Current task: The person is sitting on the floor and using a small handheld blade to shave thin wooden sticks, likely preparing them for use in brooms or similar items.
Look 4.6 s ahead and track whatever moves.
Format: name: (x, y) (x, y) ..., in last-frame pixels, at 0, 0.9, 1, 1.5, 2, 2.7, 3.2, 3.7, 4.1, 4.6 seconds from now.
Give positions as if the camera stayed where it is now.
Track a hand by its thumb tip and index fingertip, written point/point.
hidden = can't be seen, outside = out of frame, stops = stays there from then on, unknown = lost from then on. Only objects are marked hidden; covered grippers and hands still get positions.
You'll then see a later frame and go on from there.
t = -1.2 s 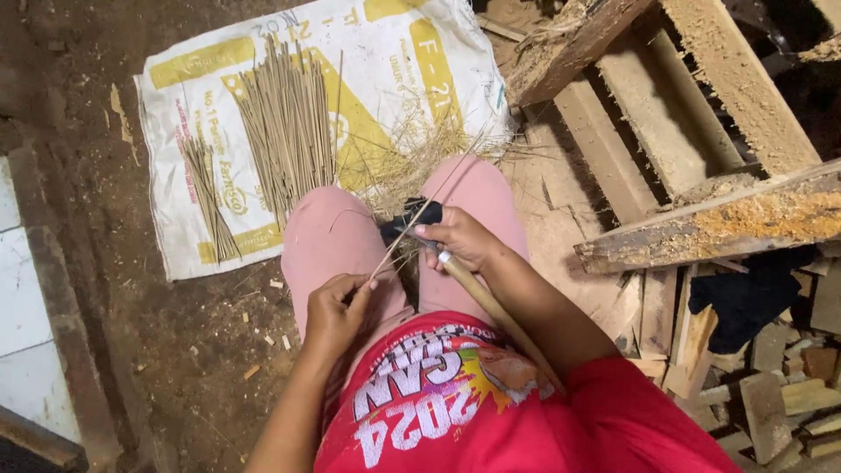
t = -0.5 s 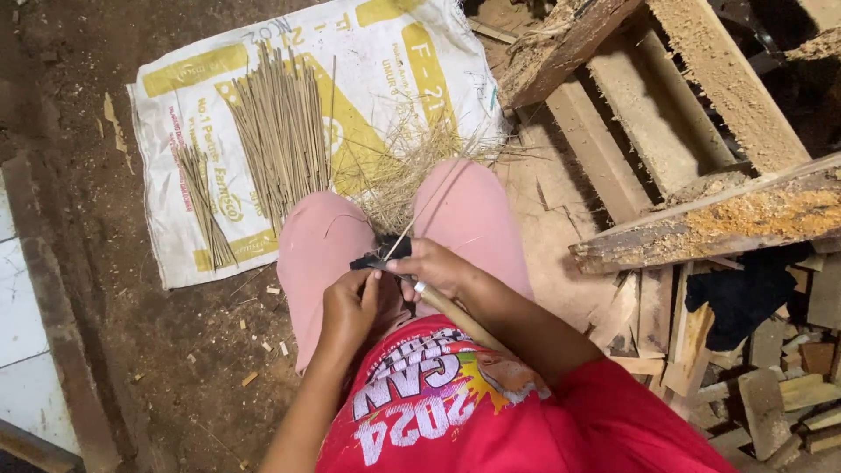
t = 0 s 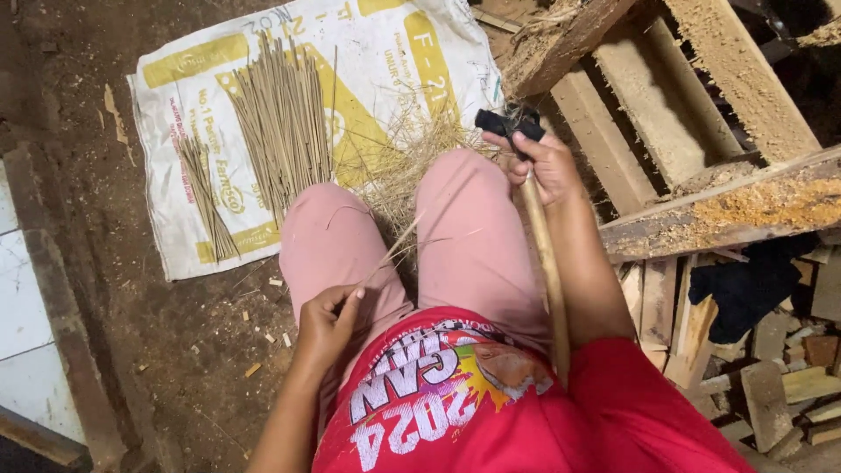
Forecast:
thin wooden stick: (415, 222) (420, 213) (421, 223) (420, 216) (422, 205) (420, 216) (412, 204) (408, 225) (407, 218) (149, 316)
knife with long wooden handle: (543, 243) (480, 304) (511, 286) (481, 301) (468, 310) (478, 308) (465, 307) (494, 296) (482, 304) (517, 286)
left hand: (358, 295)/(366, 296) (373, 283)/(379, 284) (368, 298)/(376, 298) (372, 283)/(374, 282) (378, 266)/(378, 267) (372, 282)/(373, 283) (373, 265)/(372, 267) (368, 289)/(365, 279) (372, 278)/(375, 277) (153, 318)/(153, 291)
right hand: (517, 132)/(512, 127) (409, 236)/(408, 231) (440, 199)/(438, 195) (405, 231)/(411, 234) (396, 249)/(393, 242) (406, 242)/(403, 232) (382, 244)/(397, 238) (420, 216)/(417, 201) (412, 236)/(410, 229) (470, 191)/(470, 168)

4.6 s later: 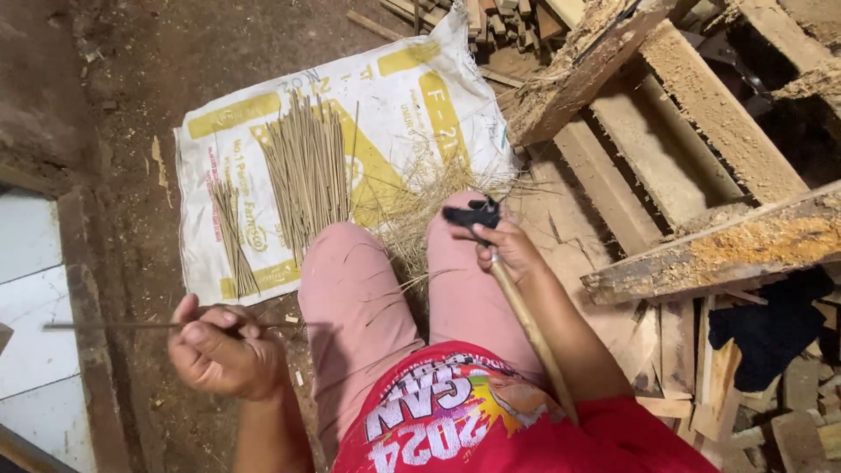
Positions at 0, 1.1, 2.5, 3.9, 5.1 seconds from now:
thin wooden stick: (187, 326) (403, 256) (419, 245) (419, 273) (407, 262)
knife with long wooden handle: (526, 318) (522, 320) (519, 297) (513, 322) (532, 299)
left hand: (190, 327)/(192, 303) (311, 304)/(312, 286) (382, 309)/(390, 313) (376, 329)/(391, 324) (370, 305)/(372, 303)
right hand: (479, 226)/(479, 206) (469, 227)/(460, 223) (454, 206)/(461, 203) (447, 246)/(446, 244) (479, 216)/(480, 211)

